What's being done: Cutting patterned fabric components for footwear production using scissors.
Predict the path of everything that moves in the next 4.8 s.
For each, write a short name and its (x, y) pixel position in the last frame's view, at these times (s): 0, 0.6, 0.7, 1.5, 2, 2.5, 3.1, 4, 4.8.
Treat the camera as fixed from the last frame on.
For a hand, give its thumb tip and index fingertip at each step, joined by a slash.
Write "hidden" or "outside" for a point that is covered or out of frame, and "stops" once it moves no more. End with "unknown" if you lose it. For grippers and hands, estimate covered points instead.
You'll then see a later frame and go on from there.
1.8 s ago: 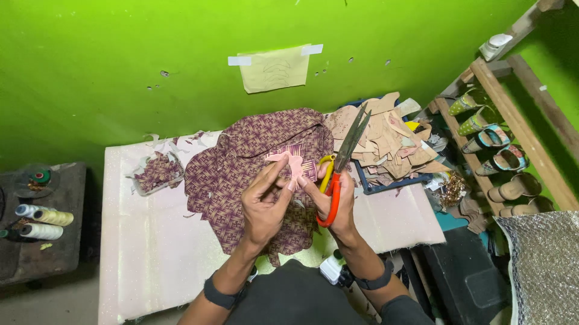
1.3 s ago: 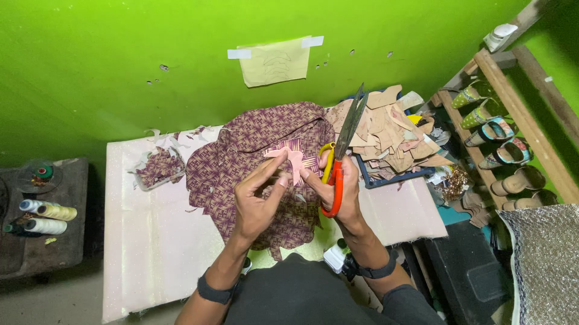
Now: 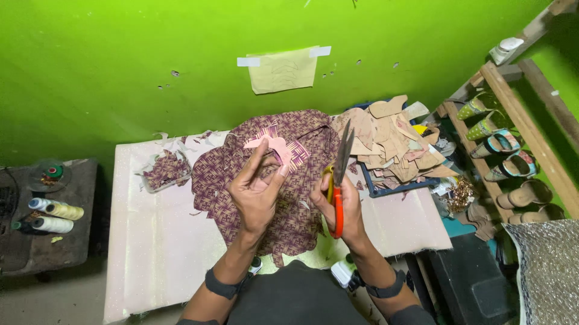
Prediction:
scissors with red and yellow handles: (337, 179) (356, 164) (353, 162) (352, 164) (348, 163) (350, 163) (347, 163) (313, 206) (311, 202)
small pink pattern template: (278, 147) (303, 162) (300, 162) (302, 167) (299, 171) (296, 170) (294, 167) (281, 163) (280, 162)
small purple patterned fabric piece: (289, 149) (308, 156) (303, 154) (304, 163) (303, 168) (302, 165) (299, 163) (288, 157) (286, 156)
left hand: (284, 169)/(265, 141) (301, 183)/(292, 153) (300, 183)/(272, 145) (296, 179)/(300, 166) (294, 167)/(298, 166) (304, 177)/(301, 170) (301, 177)/(297, 167) (289, 172)/(284, 162) (289, 172)/(283, 162)
right hand: (314, 191)/(326, 189) (312, 175)/(331, 170) (310, 174)/(329, 170) (312, 175)/(332, 170) (311, 179)/(331, 169) (312, 176)/(333, 168) (311, 178)/(330, 173) (309, 223)/(307, 215) (311, 221)/(305, 213)

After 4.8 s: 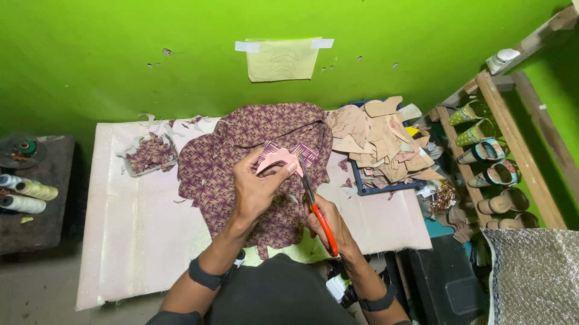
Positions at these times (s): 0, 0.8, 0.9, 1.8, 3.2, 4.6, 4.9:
scissors with red and yellow handles: (311, 199) (313, 203) (313, 203) (312, 205) (314, 209) (340, 178) (339, 178)
small pink pattern template: (282, 156) (283, 159) (286, 162) (287, 165) (288, 174) (301, 189) (299, 190)
small purple patterned fabric piece: (289, 151) (289, 153) (288, 156) (283, 157) (283, 164) (306, 178) (306, 178)
left hand: (291, 167)/(286, 156) (293, 170)/(288, 159) (296, 173)/(289, 163) (294, 177)/(291, 167) (295, 188)/(294, 176) (295, 179)/(298, 181) (292, 174)/(298, 179)
right hand: (312, 218)/(303, 210) (312, 225)/(314, 224) (312, 224)/(311, 222) (316, 229)/(308, 222) (317, 233)/(315, 228) (310, 186)/(326, 185) (309, 188)/(326, 187)

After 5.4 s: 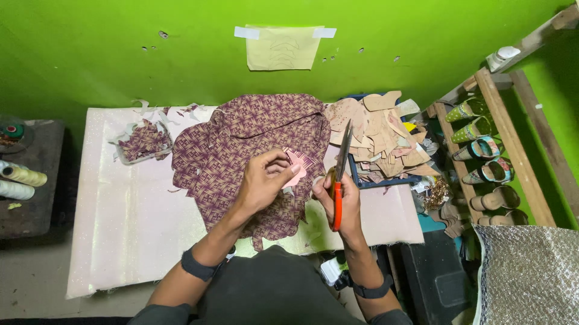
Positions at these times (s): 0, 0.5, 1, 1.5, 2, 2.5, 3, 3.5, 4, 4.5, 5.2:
scissors with red and yellow handles: (337, 177) (312, 197) stops
right hand: (314, 186)/(329, 185) (316, 213)/(306, 214) (312, 213)/(312, 215) (308, 215)/(318, 215) (305, 217)/(314, 209) (307, 209)/(312, 212) (312, 216)/(310, 211) (319, 216)/(317, 218) (315, 221)/(316, 211) (312, 220)/(310, 208) (313, 218)/(309, 207)

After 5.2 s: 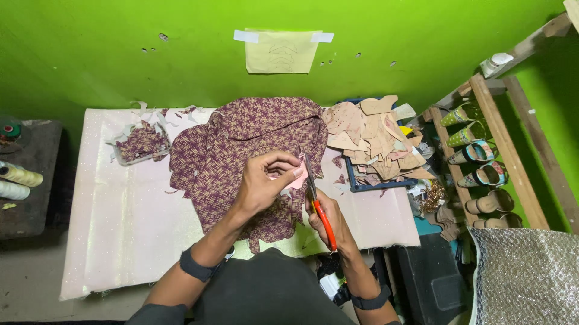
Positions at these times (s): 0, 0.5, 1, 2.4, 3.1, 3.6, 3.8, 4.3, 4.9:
scissors with red and yellow handles: (314, 196) (323, 191) (328, 195) (322, 204) stops
small pink pattern template: (299, 176) (298, 173) (289, 191) (300, 206) (167, 265) (121, 220) (117, 196) (115, 152) (138, 169)
small purple patterned fabric piece: (301, 163) (303, 164) (292, 185) (287, 220) (142, 281) (93, 234) (93, 205) (96, 149) hidden
left hand: (299, 172)/(299, 163) (297, 170)/(299, 160) (289, 191)/(289, 186) (282, 221)/(275, 213) (118, 284)/(125, 278) (67, 239)/(73, 235) (69, 207)/(73, 207) (79, 154)/(82, 152) (92, 169)/(88, 164)
right hand: (312, 219)/(308, 208) (312, 202)/(312, 210) (327, 211)/(337, 207) (304, 196)/(303, 196) (156, 274)/(159, 266) (107, 223)/(108, 220) (106, 198)/(107, 194) (107, 145)/(110, 143) (133, 158)/(141, 159)

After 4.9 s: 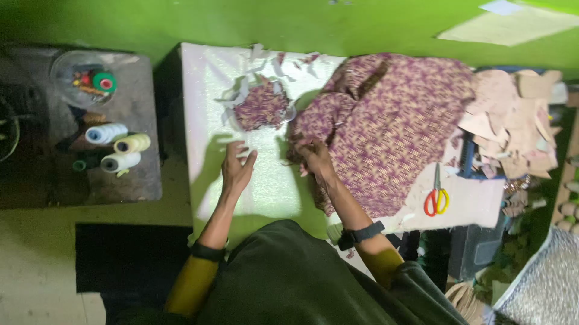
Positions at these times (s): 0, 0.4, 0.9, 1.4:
small pink pattern template: (303, 158) (363, 202) (413, 217) (403, 198)
left hand: (255, 153)/(244, 143) (302, 198)/(297, 189) (345, 205)/(332, 185) (360, 210)/(345, 201)
right hand: (300, 146)/(301, 143) (360, 195)/(360, 197) (408, 213)/(408, 212) (397, 197)/(398, 195)

